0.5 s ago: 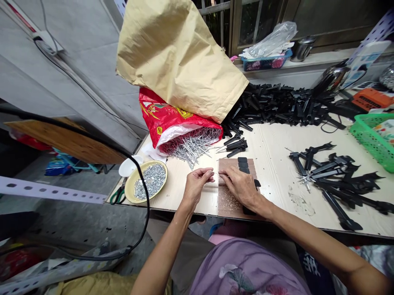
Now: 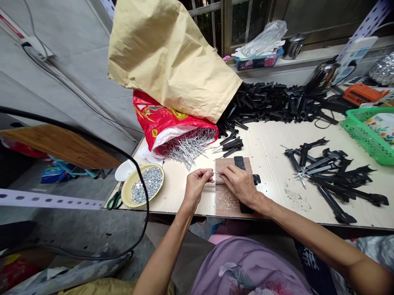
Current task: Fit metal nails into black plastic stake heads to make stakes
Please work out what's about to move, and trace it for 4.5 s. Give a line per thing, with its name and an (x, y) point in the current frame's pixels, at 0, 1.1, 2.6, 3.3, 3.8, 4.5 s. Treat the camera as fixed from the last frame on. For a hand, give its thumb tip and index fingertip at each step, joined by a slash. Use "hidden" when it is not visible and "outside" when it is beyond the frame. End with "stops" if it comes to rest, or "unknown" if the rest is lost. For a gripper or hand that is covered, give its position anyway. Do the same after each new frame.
black plastic stake with metal nail: (239, 176) (260, 168) (270, 167) (268, 150) hidden hidden
black plastic stake with metal nail: hidden hidden hidden hidden (228, 144) (236, 163)
left hand: (213, 172)/(213, 171) (228, 169)/(226, 162) (228, 168)/(227, 163) (225, 171)/(227, 165) (194, 177)/(196, 173) (195, 179)/(196, 177)
right hand: (221, 175)/(222, 174) (244, 168)/(242, 168) (254, 174)/(251, 179) (249, 153)/(254, 156) (220, 152)/(221, 153) (226, 163)/(219, 162)

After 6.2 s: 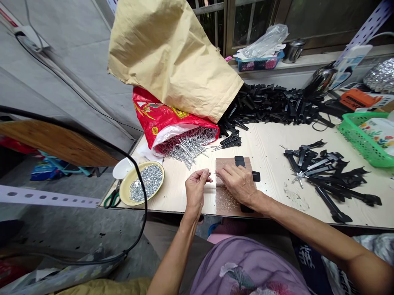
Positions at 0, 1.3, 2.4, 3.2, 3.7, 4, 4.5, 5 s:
black plastic stake with metal nail: (238, 175) (239, 176) (271, 172) (269, 155) hidden hidden hidden hidden
black plastic stake with metal nail: hidden hidden hidden hidden hidden (228, 143) (229, 145) (232, 162)
left hand: (209, 172)/(209, 171) (213, 173)/(213, 175) (230, 174)/(223, 166) (228, 174)/(222, 166) (215, 174)/(212, 168) (196, 175)/(198, 172) (196, 180)/(199, 178) (200, 170)/(200, 171)
right hand: (221, 174)/(220, 175) (221, 177)/(223, 177) (257, 179)/(254, 185) (255, 154)/(253, 156) (232, 146)/(234, 147) (221, 147)/(221, 148) (223, 147)/(222, 148) (219, 161)/(215, 160)

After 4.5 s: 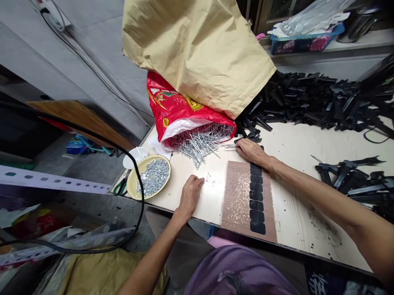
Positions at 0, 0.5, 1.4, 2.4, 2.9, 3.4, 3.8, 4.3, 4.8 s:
black plastic stake with metal nail: (246, 147) (249, 173) (257, 184) (282, 184) (298, 202) (302, 169) (295, 192) (326, 164) hidden
left hand: (203, 183)/(206, 180) (209, 176)/(209, 176) (223, 177)/(223, 176) (241, 179)/(238, 171) (248, 181)/(240, 169) (245, 179)/(236, 167) (245, 180)/(236, 167) (241, 179)/(235, 168) (201, 180)/(204, 175)
right hand: (238, 148)/(237, 149) (233, 169)/(228, 167) (236, 179)/(237, 180) (261, 179)/(257, 178) (272, 200)/(268, 205) (275, 181)/(271, 184) (271, 200)/(267, 204) (290, 162)/(292, 162) (234, 144)/(234, 145)

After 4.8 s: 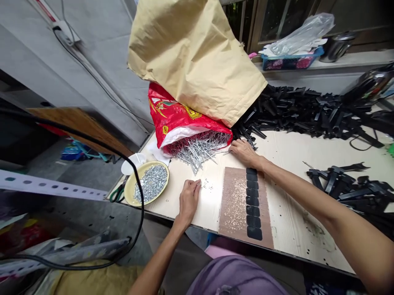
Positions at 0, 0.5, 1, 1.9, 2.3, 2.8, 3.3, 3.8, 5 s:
black plastic stake with metal nail: (243, 145) (245, 145) (244, 185) (257, 190) (258, 188) (265, 191) (277, 196) (290, 181) (288, 197)
left hand: (199, 185)/(202, 181) (205, 181)/(209, 179) (213, 177)/(212, 178) (227, 181)/(225, 179) (229, 181)/(228, 180) (238, 182)/(236, 181) (249, 183)/(246, 182) unknown
right hand: (231, 151)/(231, 152) (237, 146)/(230, 142) (229, 183)/(220, 178) (237, 185)/(236, 184) (238, 184)/(238, 186) (246, 186)/(243, 187) (255, 187)/(252, 187) (267, 182)/(265, 183) (269, 191)/(260, 184)

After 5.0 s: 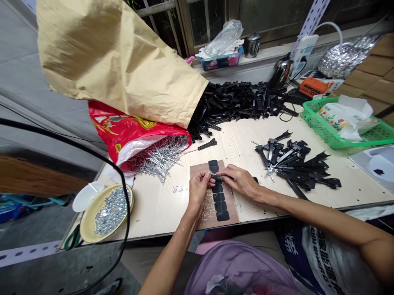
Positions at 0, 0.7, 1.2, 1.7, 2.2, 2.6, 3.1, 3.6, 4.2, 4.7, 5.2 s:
black plastic stake with metal nail: (238, 178) (238, 180) (237, 178) (237, 179) (235, 180) (236, 181) (241, 162) (241, 182) (242, 181) (265, 170) hidden
left hand: (211, 172)/(212, 175) (213, 176)/(213, 177) (212, 176)/(213, 178) (211, 176)/(212, 180) (212, 176)/(213, 180) (213, 177)/(212, 180) (203, 175)/(201, 167) (199, 174)/(194, 167) (200, 174)/(195, 166) (198, 175)/(194, 167) (183, 184)/(182, 178)
right hand: (224, 178)/(216, 174) (222, 179)/(220, 179) (221, 179)/(219, 178) (220, 179)/(219, 179) (218, 179)/(219, 183) (220, 179)/(218, 181) (223, 166)/(223, 167) (227, 188)/(227, 192) (228, 193)/(227, 197) (252, 176)/(254, 179) (197, 153)/(198, 153)

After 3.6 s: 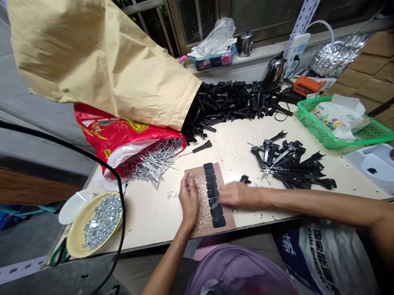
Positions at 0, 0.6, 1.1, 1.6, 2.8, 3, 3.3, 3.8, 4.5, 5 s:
black plastic stake with metal nail: (237, 186) (238, 185) (262, 173) hidden hidden hidden hidden hidden hidden hidden
black plastic stake with metal nail: (201, 147) (201, 147) (201, 147) (197, 150) (200, 191) (201, 192) (209, 190) (217, 189) (218, 190) (221, 190)
left hand: (194, 180)/(189, 171) (194, 179)/(189, 171) (193, 181)/(188, 172) (177, 190)/(176, 183) (162, 199)/(166, 198) (168, 198)/(172, 194) (175, 194)/(179, 191) (185, 192)/(188, 188) (188, 190)/(192, 191) (192, 188)/(195, 190)
right hand: (223, 192)/(223, 196) (224, 198)/(223, 202) (248, 180)/(250, 182) (192, 157)/(192, 156) (182, 197)/(174, 196) (182, 197)/(177, 194) (189, 193)/(187, 190) (196, 191)/(198, 191) (199, 191)/(198, 191) (203, 191)/(200, 189)

